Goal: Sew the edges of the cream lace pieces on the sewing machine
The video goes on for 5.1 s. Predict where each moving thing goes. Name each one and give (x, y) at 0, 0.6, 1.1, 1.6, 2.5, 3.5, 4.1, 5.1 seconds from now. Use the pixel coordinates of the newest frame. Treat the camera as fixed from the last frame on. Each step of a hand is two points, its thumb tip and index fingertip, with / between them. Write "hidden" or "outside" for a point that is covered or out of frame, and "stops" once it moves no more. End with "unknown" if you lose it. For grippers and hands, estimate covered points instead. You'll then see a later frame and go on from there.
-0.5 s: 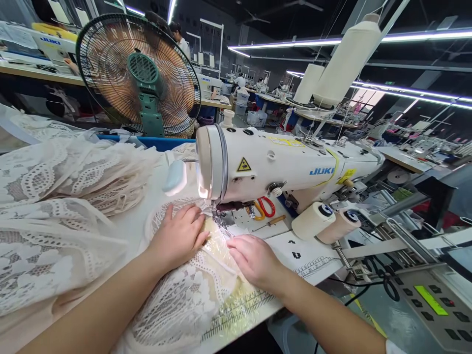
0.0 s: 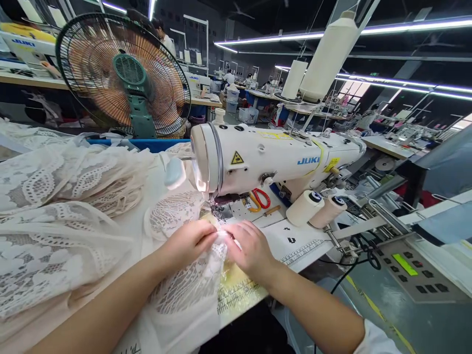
cream lace garment piece: (184, 270) (199, 264) (201, 262) (203, 257) (200, 239) (199, 232) (204, 227) (199, 214)
left hand: (216, 232)/(210, 245) (201, 226)/(205, 230) (208, 222)/(208, 223) (202, 221)/(206, 220) (192, 249)/(181, 213) (187, 222)/(176, 198) (226, 258)/(225, 252) (210, 250)/(221, 247)
right hand: (227, 239)/(220, 229) (227, 253)/(221, 252) (227, 247)/(225, 250) (224, 242)/(219, 237) (230, 240)/(224, 235) (224, 240)/(221, 232) (255, 274)/(253, 275) (237, 256)/(232, 251)

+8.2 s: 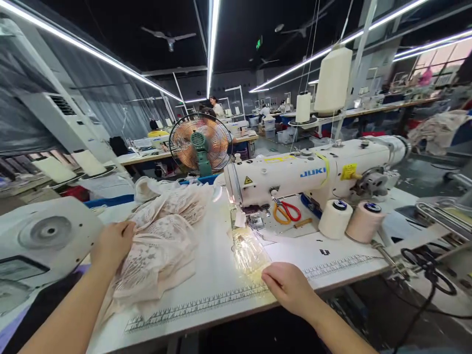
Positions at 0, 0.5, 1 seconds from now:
cream lace garment piece: (155, 254) (146, 260) (136, 267)

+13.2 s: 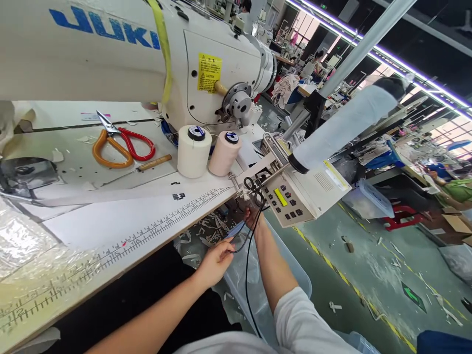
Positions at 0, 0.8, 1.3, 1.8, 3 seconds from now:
black cable: (240, 243) (241, 246) (245, 268) outside (212, 332)
left hand: (238, 253)/(233, 251) (225, 250)/(225, 251) (223, 315)/(233, 307) (204, 254)/(206, 264) (145, 346)/(166, 314)

